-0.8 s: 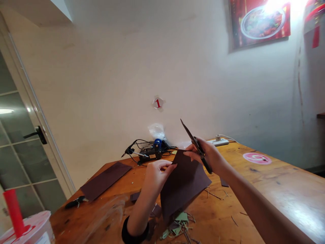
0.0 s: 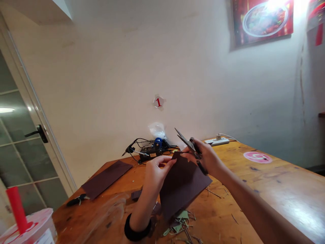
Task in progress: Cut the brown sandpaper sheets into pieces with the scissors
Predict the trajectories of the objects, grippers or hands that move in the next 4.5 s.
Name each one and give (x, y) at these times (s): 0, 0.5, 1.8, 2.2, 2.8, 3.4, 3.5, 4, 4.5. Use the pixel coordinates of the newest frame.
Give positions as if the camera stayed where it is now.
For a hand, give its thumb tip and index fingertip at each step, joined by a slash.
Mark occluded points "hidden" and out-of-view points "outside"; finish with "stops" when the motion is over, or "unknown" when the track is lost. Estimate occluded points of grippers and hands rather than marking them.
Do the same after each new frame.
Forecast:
large black-handled scissors: (192, 147) (201, 146) (182, 136) (182, 136) (182, 136) (182, 138) stops
large brown sandpaper sheet: (182, 185) (180, 182) (175, 191) (175, 190) (175, 191) (176, 193) (176, 193) (175, 195) (175, 196)
left hand: (176, 159)/(176, 162) (171, 157)/(172, 159) (166, 159)/(166, 164) stops
right hand: (181, 153)/(187, 152) (191, 155)/(202, 154) (187, 143)/(181, 127) (188, 143)/(181, 127) (187, 144)/(180, 127) (188, 146)/(181, 129) (188, 146)/(182, 130) stops

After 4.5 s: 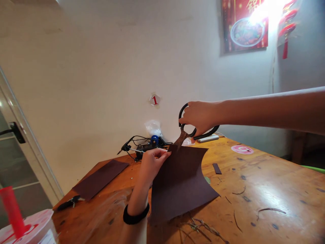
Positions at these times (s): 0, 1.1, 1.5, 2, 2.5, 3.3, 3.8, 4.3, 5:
right hand: (190, 138)/(185, 125) (191, 139)/(186, 126) (191, 140)/(188, 127) (190, 140)/(187, 127) (190, 141)/(188, 127) (191, 143)/(188, 128) (191, 143)/(189, 129) (192, 141)/(189, 130) (192, 145)/(186, 127)

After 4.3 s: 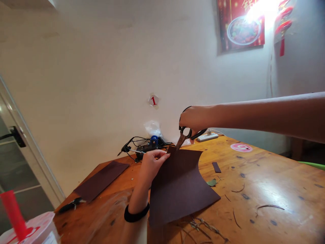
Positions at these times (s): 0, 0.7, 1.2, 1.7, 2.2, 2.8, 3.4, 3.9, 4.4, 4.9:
large black-handled scissors: (184, 135) (182, 135) (196, 116) (189, 127) (183, 138) (181, 141) (178, 144) (174, 154) (177, 145) (184, 138)
large brown sandpaper sheet: (180, 186) (180, 186) (178, 180) (176, 166) (179, 171) (183, 178) (187, 182) (190, 188) (186, 176) (163, 151)
small brown sandpaper strip: hidden (168, 150) (158, 154) (153, 148) (168, 147) (168, 152) (168, 156) (166, 165) (163, 157) (141, 147)
left hand: (171, 154)/(169, 159) (168, 153)/(167, 157) (160, 150)/(158, 153) (154, 146)/(153, 148) (169, 148)/(169, 152) (170, 152)/(168, 158) (173, 158)/(164, 169) (173, 171)/(167, 188) (171, 159)/(167, 177) (150, 142)/(154, 155)
right hand: (190, 141)/(187, 130) (191, 145)/(184, 128) (194, 128)/(202, 119) unknown

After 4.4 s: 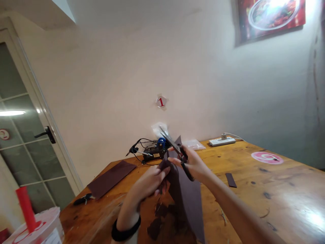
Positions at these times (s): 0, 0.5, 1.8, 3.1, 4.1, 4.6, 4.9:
large black-handled scissors: (179, 152) (183, 148) hidden (190, 164) (161, 180) (161, 178) (162, 176)
large brown sandpaper sheet: (187, 190) (160, 159) (168, 142) (165, 141) (138, 125) (141, 124) (146, 123)
small brown sandpaper strip: (164, 165) (139, 153) hidden hidden (126, 158) (129, 157) (133, 157)
left hand: (171, 168)/(166, 187) (149, 148)/(154, 162) (161, 154)/(164, 156) (157, 152)/(158, 160) (132, 149)/(134, 150) (135, 150)/(140, 155) (138, 150)/(144, 153)
right hand: (170, 158)/(172, 154) (182, 141)/(181, 163) unknown

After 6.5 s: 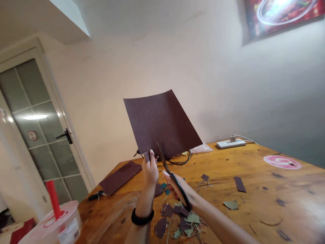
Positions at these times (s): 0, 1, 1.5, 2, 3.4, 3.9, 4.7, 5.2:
large black-handled scissors: (170, 174) hidden hidden hidden (171, 175) (171, 175) (166, 176) (186, 165)
large brown sandpaper sheet: (161, 125) (162, 123) (164, 124) (162, 124) (164, 125) (163, 126) (153, 128) (139, 126)
small brown sandpaper strip: (147, 157) (148, 156) (151, 156) (151, 156) (152, 156) (152, 157) (140, 156) (133, 159)
left hand: (153, 149)/(156, 160) (154, 149)/(156, 160) (154, 150)/(156, 160) (153, 151)/(156, 161) (155, 151)/(158, 161) (156, 151)/(159, 162) (146, 148)/(150, 159) (138, 149)/(142, 161)

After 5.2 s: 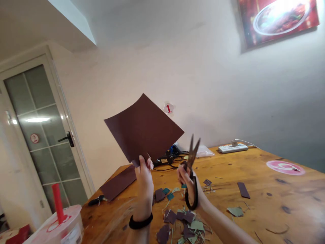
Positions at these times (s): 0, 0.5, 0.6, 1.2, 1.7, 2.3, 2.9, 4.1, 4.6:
large black-handled scissors: (190, 169) (222, 144) (225, 143) (263, 132) (245, 135) (178, 173) (177, 175) hidden (182, 172)
large brown sandpaper sheet: (143, 130) (173, 133) (177, 133) (196, 131) (182, 151) (91, 159) (81, 161) (123, 154) (129, 150)
small brown sandpaper strip: (137, 163) (154, 161) (157, 162) (167, 183) (176, 203) stops
left hand: (142, 152)/(145, 164) (162, 155)/(166, 165) (165, 155)/(169, 165) (170, 178)/(174, 170) (170, 164)/(169, 182) (137, 154)/(148, 164) (133, 156)/(141, 163) (151, 154)/(163, 166) (158, 155)/(164, 165)
right hand: (180, 165)/(181, 174) (201, 145)/(208, 150) (203, 144)/(212, 149) (232, 137)/(243, 141) (218, 142)/(229, 146) (171, 180)/(177, 181) (171, 183)/(176, 183) unknown

